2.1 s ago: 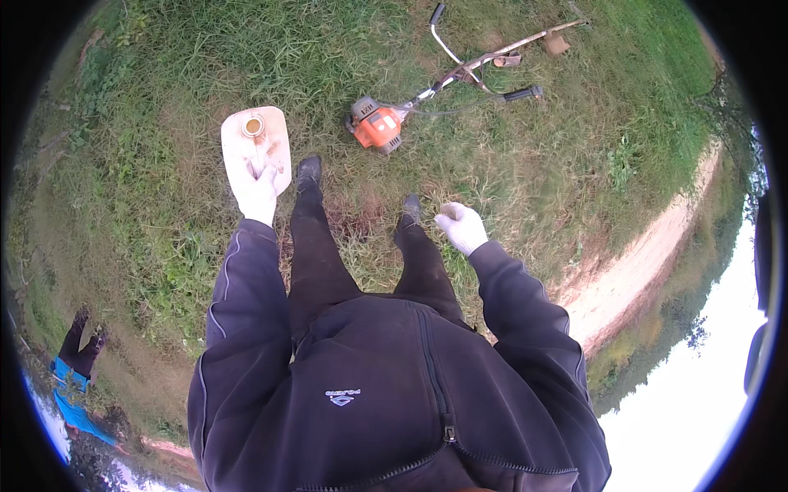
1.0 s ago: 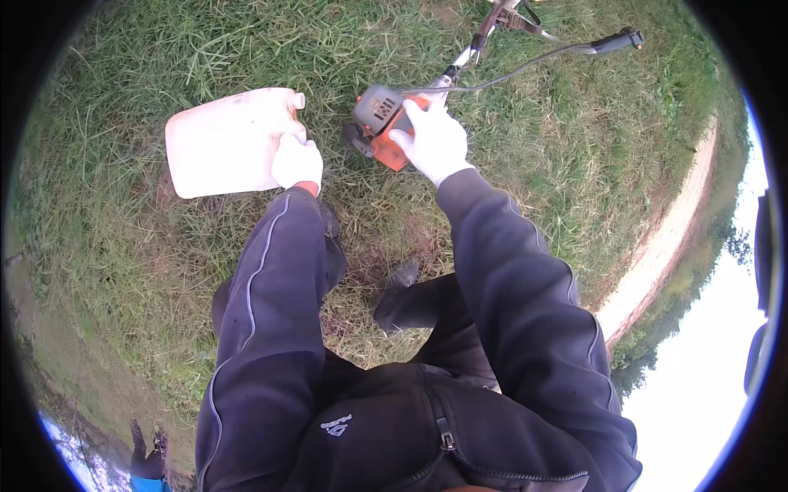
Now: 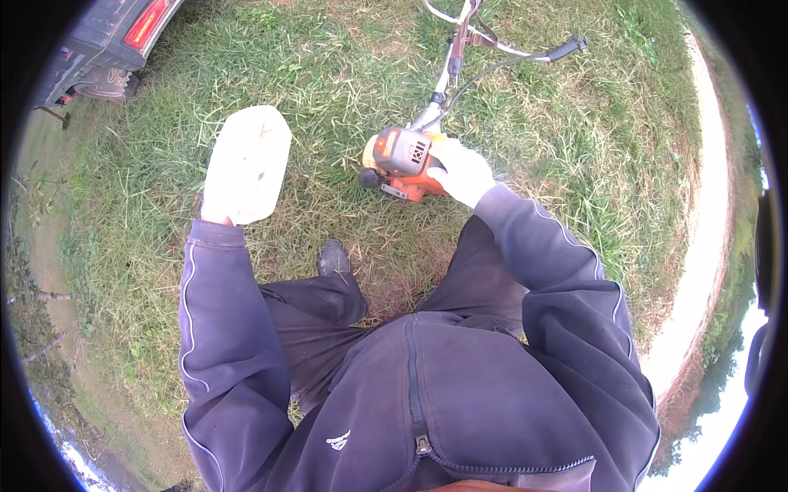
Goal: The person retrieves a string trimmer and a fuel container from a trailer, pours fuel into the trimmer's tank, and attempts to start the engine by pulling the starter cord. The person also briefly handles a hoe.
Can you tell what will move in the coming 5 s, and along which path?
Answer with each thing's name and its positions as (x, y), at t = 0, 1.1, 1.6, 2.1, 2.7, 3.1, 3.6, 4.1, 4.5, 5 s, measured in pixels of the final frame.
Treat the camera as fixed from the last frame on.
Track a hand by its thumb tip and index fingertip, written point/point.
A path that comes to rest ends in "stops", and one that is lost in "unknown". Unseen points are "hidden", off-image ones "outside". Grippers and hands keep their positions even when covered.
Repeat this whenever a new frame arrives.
white plastic fuel jug: (252, 162) (278, 150) (300, 151) (287, 139) (278, 162) (264, 152) (266, 174) (318, 142) (333, 125) (360, 101)
orange string trimmer: (411, 157) (436, 165) (454, 174) (414, 160) (420, 161) (403, 159) (401, 159) (426, 153) (411, 161) (411, 161)
left hand: (264, 139)/(266, 119) (250, 146)/(249, 140) (281, 140)/(276, 136) (256, 137)/(255, 121) (255, 148)/(251, 137) (272, 156)/(255, 130) (298, 169)/(281, 143) (307, 180)/(295, 170) (326, 150)/(316, 128) (370, 136)/(361, 120)
right hand: (434, 171)/(433, 146) (475, 180)/(474, 172) (488, 188)/(489, 184) (432, 171)/(441, 157) (443, 175)/(454, 165) (417, 162)/(418, 133) (409, 165)/(412, 133) (384, 166)/(385, 145) (396, 138)/(398, 113) (398, 108)/(405, 102)

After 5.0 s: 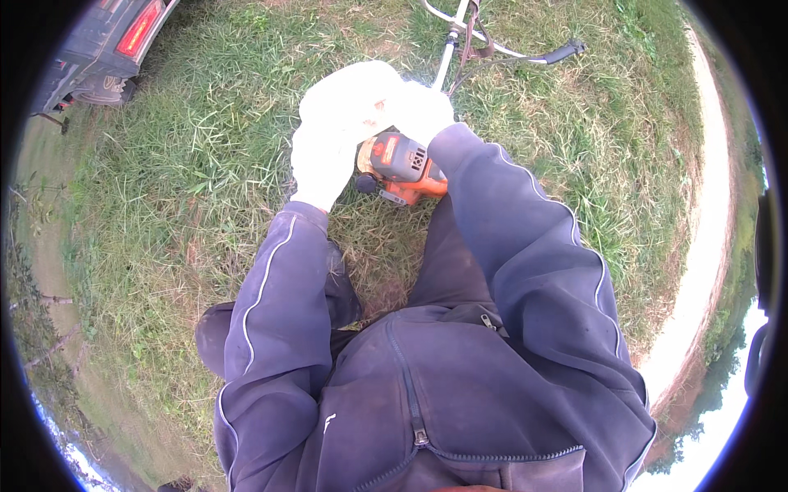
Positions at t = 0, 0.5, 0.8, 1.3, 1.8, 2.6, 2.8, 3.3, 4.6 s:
black fuel tank cap: (364, 183) hidden hidden hidden (371, 183) (373, 185) (375, 188) (379, 183) (361, 206)
left hand: (359, 139)/(350, 123) (384, 186)/(363, 181) (374, 189)/(361, 188) (377, 188)/(362, 185) (360, 164)/(376, 188) (364, 168)/(371, 196) (369, 180)/(349, 171) (365, 166)/(375, 188) (360, 202)/(357, 203)
right hand: (387, 109)/(395, 103) (389, 116)/(394, 114) (393, 114)/(394, 107) (391, 109)/(394, 103) (391, 109)/(396, 106) (390, 114)/(390, 112) (395, 117)/(393, 112) (402, 110)/(409, 111) (387, 108)/(399, 107)

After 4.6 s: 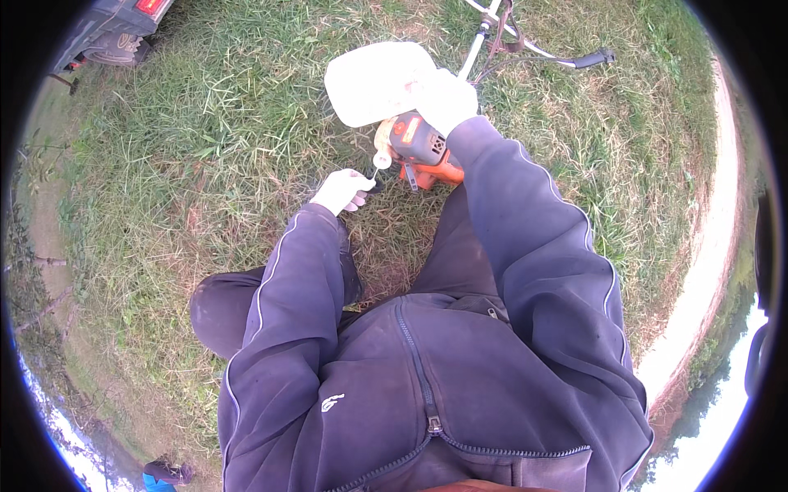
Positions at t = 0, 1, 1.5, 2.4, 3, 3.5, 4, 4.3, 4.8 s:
white plastic fuel jug: (377, 82) (313, 115) (300, 181) (309, 210) (317, 213) (318, 220) stops
left hand: (371, 182)/(367, 183) (263, 99)/(264, 77) (274, 126)/(293, 114) (319, 140)/(322, 140) (328, 138)/(328, 139) (329, 135)/(331, 138) (326, 132)/(328, 134) stops
right hand: (411, 89)/(422, 90) (354, 79)/(359, 69) (346, 212)/(361, 172) (351, 197)/(339, 230) (364, 186)/(350, 226) stops

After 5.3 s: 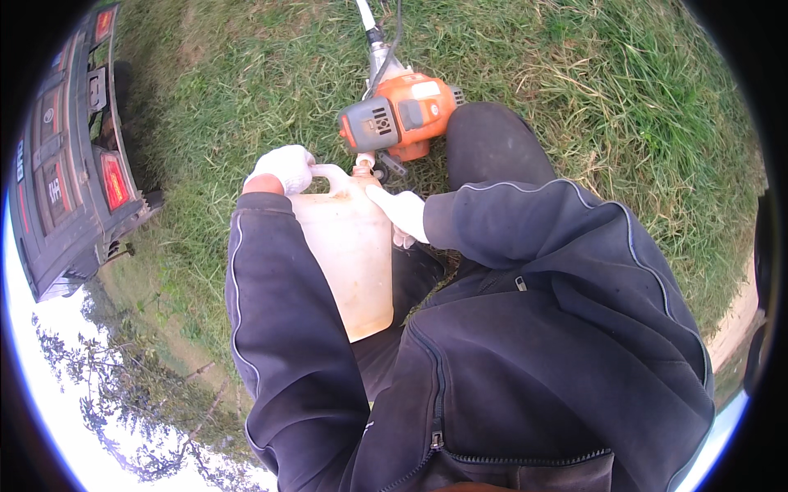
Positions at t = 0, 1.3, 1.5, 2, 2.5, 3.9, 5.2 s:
white plastic fuel jug: (351, 251) (348, 253) (347, 253) (346, 253) (344, 253) (348, 251) (327, 239)
left hand: (306, 175)/(311, 170) (302, 174)/(308, 169) (303, 174)/(307, 170) (301, 172)/(305, 167) (303, 169)/(304, 165) (301, 159)/(304, 157) (286, 188)/(289, 183)
right hand: (368, 189)/(389, 230) (369, 190)/(385, 233) (369, 191)/(383, 235) (367, 188)/(385, 238) (367, 189)/(382, 237) (371, 183)/(367, 225) (361, 199)/(380, 222)

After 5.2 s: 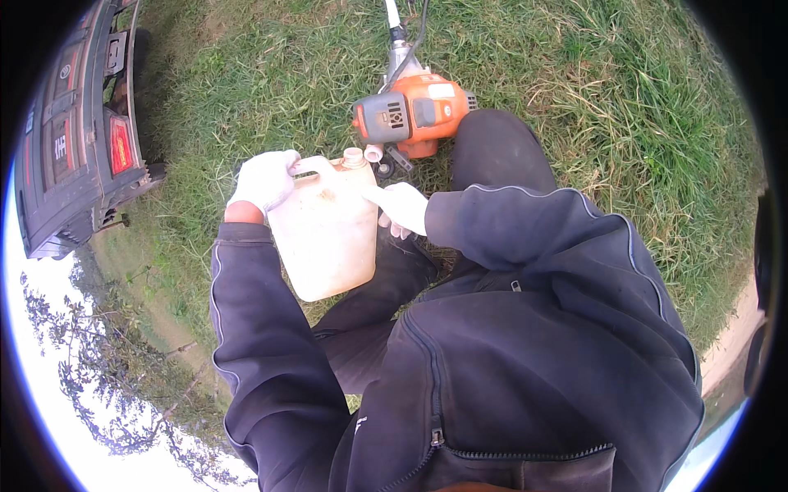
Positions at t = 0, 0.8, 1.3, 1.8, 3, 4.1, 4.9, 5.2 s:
white plastic fuel jug: (325, 226) (333, 215) (329, 217) (339, 211) (337, 222) (337, 224) (315, 223) (238, 146)
small white jug cap: hidden hidden (301, 173) (298, 201) (294, 201) (303, 204) (267, 203) (166, 150)
left hand: (291, 171)/(295, 167) (291, 209)/(283, 191) (295, 211)/(293, 208) (304, 201)/(303, 196) (302, 216)/(302, 211) (306, 214)/(302, 211) (273, 222)/(267, 212) (196, 189)/(185, 182)
right hand: (364, 191)/(380, 216) (392, 166)/(368, 142) (326, 162)/(306, 148) (331, 180)/(319, 175) (324, 184)/(330, 165) (343, 190)/(340, 171) (316, 189)/(308, 150) (358, 112)/(352, 74)

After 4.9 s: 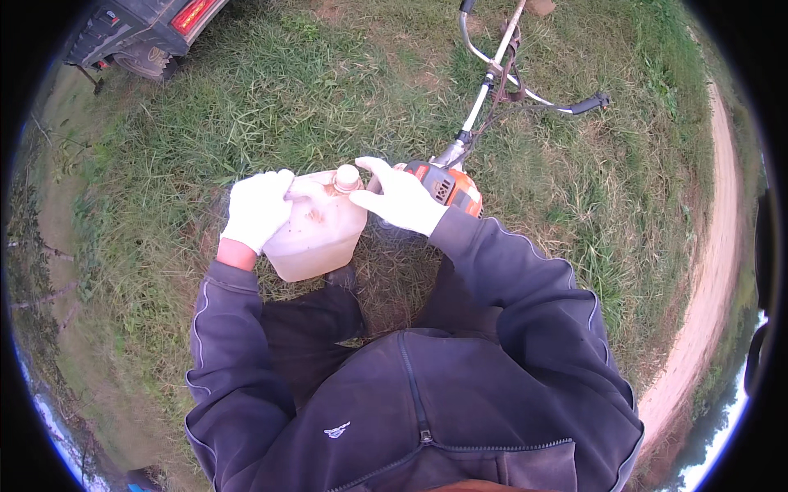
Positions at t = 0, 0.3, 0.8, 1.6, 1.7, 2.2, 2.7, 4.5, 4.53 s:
white plastic fuel jug: (314, 225) (305, 110) (329, 75) stops
orange string trimmer: (438, 188) (438, 188) (424, 187) (420, 187) (420, 186) (420, 189) (422, 189) stops
black fuel tank cap: (388, 220) (388, 220) (388, 220) (385, 220) (383, 216) (389, 219) (384, 203) (391, 202) (381, 201)
small white jug cap: (347, 176) (292, 49) hidden hidden hidden hidden (324, 19) stops
left hand: (284, 195)/(286, 183) (250, 107)/(242, 93) (315, 140)/(301, 124) (390, 232)/(382, 212) (387, 227)/(379, 210) (400, 228)/(386, 202) (397, 207)/(370, 188) (402, 206)/(385, 188) (398, 201)/(378, 191)
right hand: (356, 198)/(362, 164) (428, 169)/(439, 142) (426, 197)/(428, 163) (422, 196)/(431, 159) (422, 196)/(431, 159) (421, 197)/(429, 163) stops

